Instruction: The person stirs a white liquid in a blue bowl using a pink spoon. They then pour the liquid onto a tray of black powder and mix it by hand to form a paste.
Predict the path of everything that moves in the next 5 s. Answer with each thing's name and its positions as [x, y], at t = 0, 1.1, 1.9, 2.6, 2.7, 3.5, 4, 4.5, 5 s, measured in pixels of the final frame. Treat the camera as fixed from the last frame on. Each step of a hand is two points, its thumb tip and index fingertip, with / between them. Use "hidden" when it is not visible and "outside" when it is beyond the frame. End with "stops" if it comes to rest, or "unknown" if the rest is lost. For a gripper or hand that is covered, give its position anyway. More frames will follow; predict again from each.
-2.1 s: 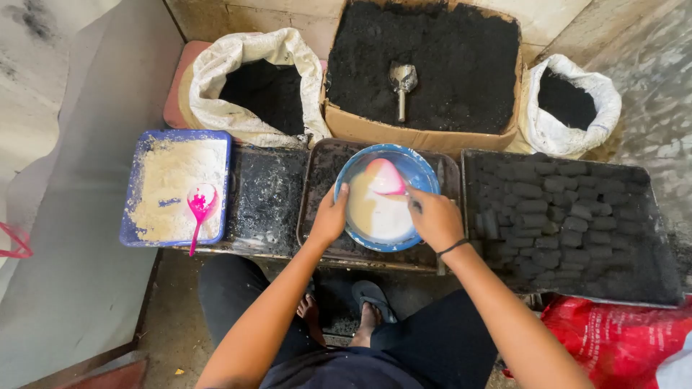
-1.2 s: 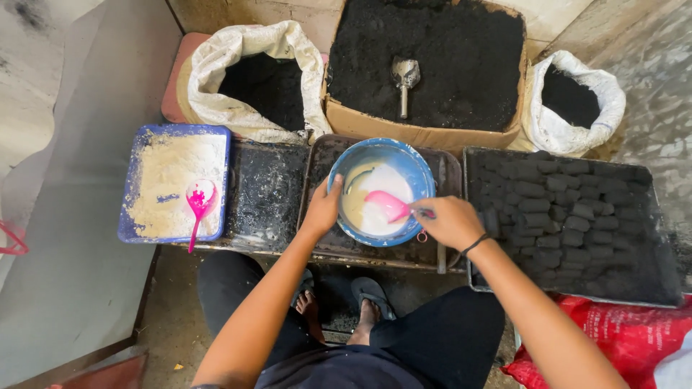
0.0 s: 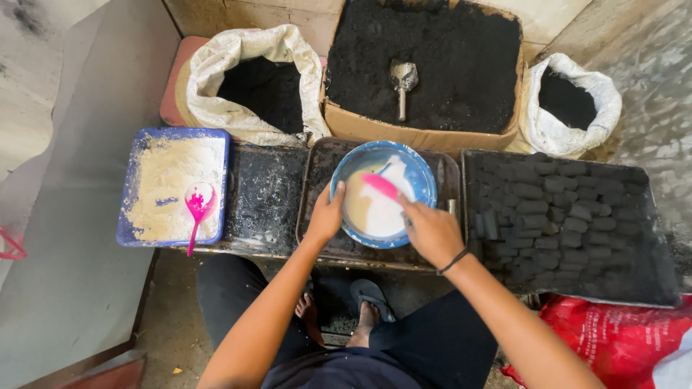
blue bowl: [383, 194] [388, 193] [385, 202] [388, 206] [389, 206] [392, 212] [389, 210] [379, 204] [379, 195]
pink plastic spoon: [388, 190] [412, 177] [421, 204] [382, 222] [381, 219] [378, 217] [409, 196] [378, 229] [371, 209]
left hand: [351, 177]/[347, 173] [359, 173]/[355, 166] [352, 177]/[351, 169] [354, 191]/[350, 180] [355, 192]/[350, 180] [359, 190]/[355, 186] [356, 189]/[353, 183] [347, 183]/[347, 176] [346, 173]/[346, 169]
right hand: [406, 219]/[399, 202] [436, 209]/[427, 193] [448, 221]/[441, 214] [396, 236]/[390, 229] [398, 229]/[392, 224] [396, 244]/[389, 235] [426, 214]/[425, 207] [398, 242]/[393, 234] [395, 237]/[385, 224]

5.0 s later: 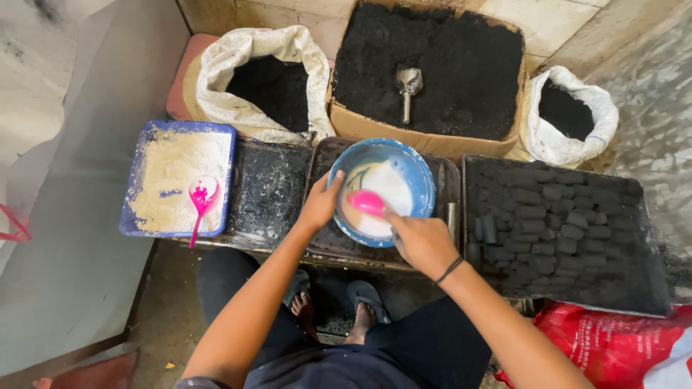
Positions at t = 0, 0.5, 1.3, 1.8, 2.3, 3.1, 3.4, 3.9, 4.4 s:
blue bowl: [382, 192] [374, 199] [377, 208] [377, 208] [377, 205] [375, 194] stops
pink plastic spoon: [373, 206] [403, 189] [382, 230] [394, 204] [377, 207] [360, 216] [395, 193] [372, 222] [359, 207]
left hand: [352, 169]/[350, 167] [344, 173]/[342, 171] [346, 184]/[342, 180] [343, 187]/[337, 191] [348, 186]/[344, 184] [342, 178]/[346, 175] [342, 180]/[342, 175] [344, 178]/[343, 172] [347, 178]/[347, 172]
right hand: [396, 235]/[387, 221] [425, 215]/[417, 202] [397, 234]/[391, 230] [409, 222]/[406, 213] [395, 233]/[387, 224] [380, 239]/[371, 230] [413, 221]/[405, 207] [391, 244]/[385, 234] [381, 235]/[368, 221]

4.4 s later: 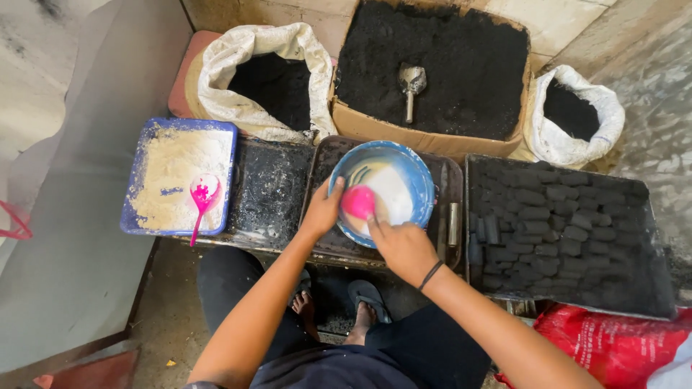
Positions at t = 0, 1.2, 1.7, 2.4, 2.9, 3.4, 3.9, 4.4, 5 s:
pink plastic spoon: [362, 206] [400, 196] [411, 186] [382, 212] [399, 186] [370, 211] [407, 187] [398, 225] [370, 219]
left hand: [351, 177]/[350, 171] [345, 171]/[341, 168] [347, 170]/[346, 165] [356, 182]/[352, 170] [349, 174]/[343, 172] [355, 180]/[350, 181] [353, 179]/[348, 174] [349, 178]/[348, 173] [346, 188]/[341, 192]
right hand: [384, 235]/[370, 221] [416, 228]/[410, 215] [428, 204]/[426, 197] [399, 219]/[394, 218] [413, 209]/[409, 194] [388, 234]/[381, 226] [429, 205]/[421, 198] [415, 226]/[411, 226] [386, 222]/[383, 225]

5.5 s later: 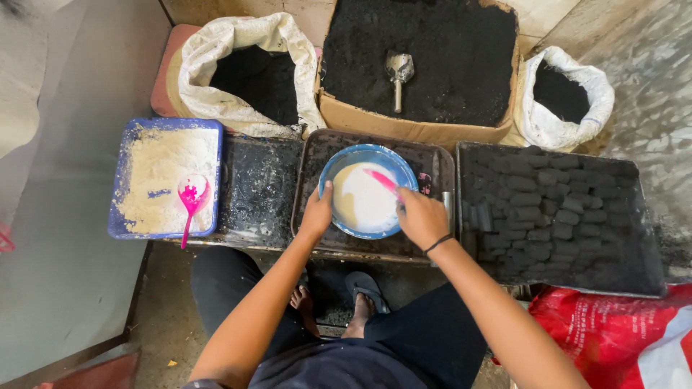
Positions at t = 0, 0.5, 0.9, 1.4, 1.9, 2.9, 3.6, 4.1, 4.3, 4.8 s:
blue bowl: [368, 191] [361, 153] [365, 146] [363, 134] [378, 151] [370, 165] [376, 167] [375, 169] stops
pink plastic spoon: [387, 184] [399, 158] [381, 175] [392, 157] [389, 140] [392, 168] [411, 154] [391, 186] [388, 158] [404, 161]
left hand: [336, 177]/[331, 178] [325, 140]/[320, 140] [329, 131]/[324, 131] [323, 121]/[317, 123] [338, 138]/[331, 137] [337, 149]/[331, 147] [338, 151]/[335, 147] [340, 151]/[336, 147] [349, 153]/[346, 150] [344, 154]/[339, 148]
right hand: [397, 208]/[396, 196] [416, 184]/[410, 170] [400, 187]/[397, 180] [413, 174]/[411, 165] [405, 164]/[401, 149] [408, 190]/[407, 177] [428, 184]/[425, 169] [403, 213]/[401, 198] [405, 184]/[401, 174] [422, 191]/[416, 175]

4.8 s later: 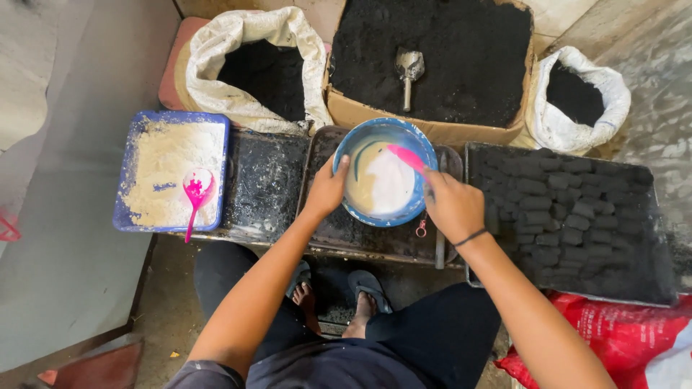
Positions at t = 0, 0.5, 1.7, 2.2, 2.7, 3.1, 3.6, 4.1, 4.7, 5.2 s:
blue bowl: [386, 172] [378, 178] [382, 191] [379, 195] [376, 189] [380, 192] [384, 193] [376, 187] stops
pink plastic spoon: [412, 161] [414, 168] [384, 194] [383, 194] [408, 176] [392, 214] [379, 196] [416, 163] [415, 167] [407, 176]
left hand: [351, 152]/[346, 146] [348, 157]/[345, 146] [347, 176]/[340, 179] [350, 177]/[345, 170] [345, 169]/[342, 162] [350, 172]/[347, 167] [351, 177]/[351, 178] [341, 171]/[340, 173] [338, 170]/[335, 167] [341, 166]/[337, 162]
right hand: [430, 192]/[424, 176] [434, 196]/[429, 183] [402, 205]/[399, 205] [393, 215]/[388, 207] [430, 199]/[427, 190] [412, 224]/[409, 222] [402, 207]/[395, 205] [448, 181]/[442, 177] [436, 191]/[432, 178] [426, 196]/[420, 185]

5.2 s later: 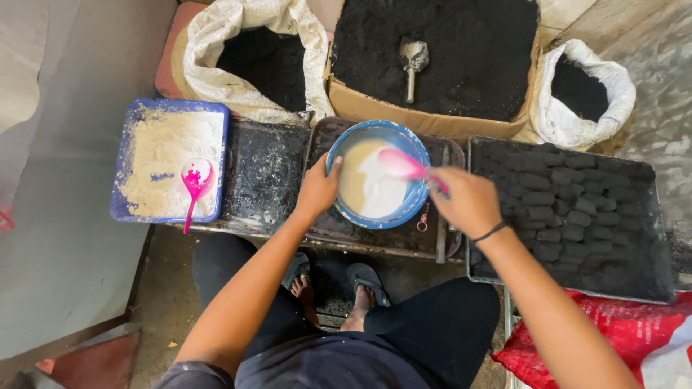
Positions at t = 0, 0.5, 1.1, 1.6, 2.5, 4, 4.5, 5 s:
blue bowl: [378, 174] [381, 182] [388, 186] [383, 182] [374, 186] [389, 178] [393, 180] [397, 180]
pink plastic spoon: [411, 169] [416, 187] [391, 208] [386, 189] [436, 146] [389, 190] [377, 196] [402, 162]
left hand: [344, 157]/[339, 153] [347, 160]/[343, 155] [351, 170]/[346, 164] [348, 166]/[344, 164] [340, 169]/[335, 169] [351, 161]/[347, 154] [359, 164]/[353, 158] [360, 163]/[354, 156]
right hand: [431, 189]/[425, 178] [442, 189]/[437, 189] [408, 214]/[403, 211] [415, 199]/[407, 197] [477, 156]/[472, 153] [415, 216]/[408, 209] [403, 221]/[393, 213] [428, 190]/[417, 182]

